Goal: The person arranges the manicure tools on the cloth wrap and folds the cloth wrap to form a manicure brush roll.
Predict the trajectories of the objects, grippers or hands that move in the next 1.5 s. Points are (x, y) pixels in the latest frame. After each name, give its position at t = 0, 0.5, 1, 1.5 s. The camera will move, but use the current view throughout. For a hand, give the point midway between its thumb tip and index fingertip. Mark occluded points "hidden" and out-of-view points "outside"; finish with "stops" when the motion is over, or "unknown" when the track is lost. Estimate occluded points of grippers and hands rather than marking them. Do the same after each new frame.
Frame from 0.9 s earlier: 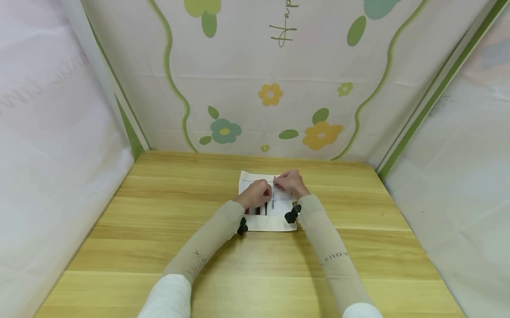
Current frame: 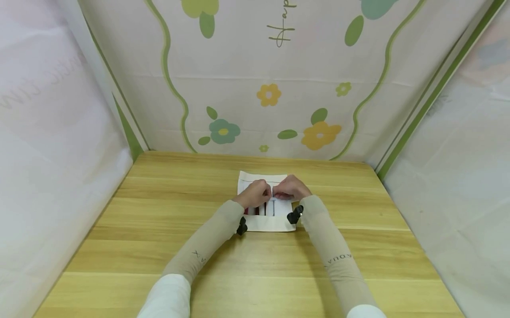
left hand: (270, 199) (271, 199) (258, 186) (240, 177)
right hand: (275, 195) (275, 198) (290, 199) (301, 221)

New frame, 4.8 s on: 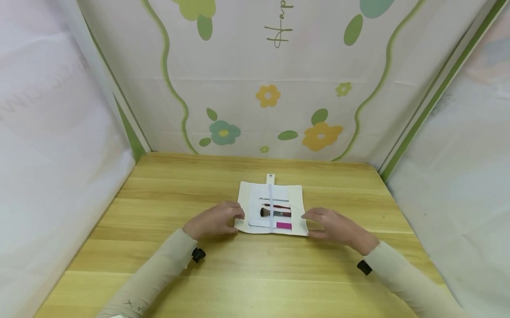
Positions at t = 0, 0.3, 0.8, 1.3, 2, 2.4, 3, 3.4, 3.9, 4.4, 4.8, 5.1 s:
white cloth wrap with snap strap: (272, 208) (271, 209) (270, 204) (270, 202) (271, 201) (270, 200) (271, 197) stops
left hand: (240, 228) (239, 229) (240, 219) (240, 202) (243, 204) (246, 212) (246, 202) (246, 193) (250, 191) (264, 196) stops
right hand: (307, 228) (304, 233) (303, 225) (303, 209) (299, 207) (298, 215) (298, 207) (299, 196) (297, 193) (289, 185) (275, 178) (273, 178)

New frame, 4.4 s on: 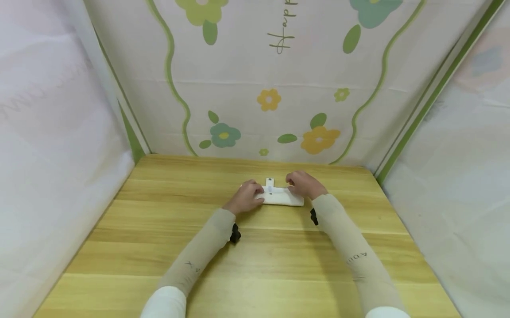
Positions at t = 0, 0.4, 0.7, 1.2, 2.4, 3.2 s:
right hand: (288, 187) (275, 180) (272, 181) (273, 180) (270, 197) (270, 200)

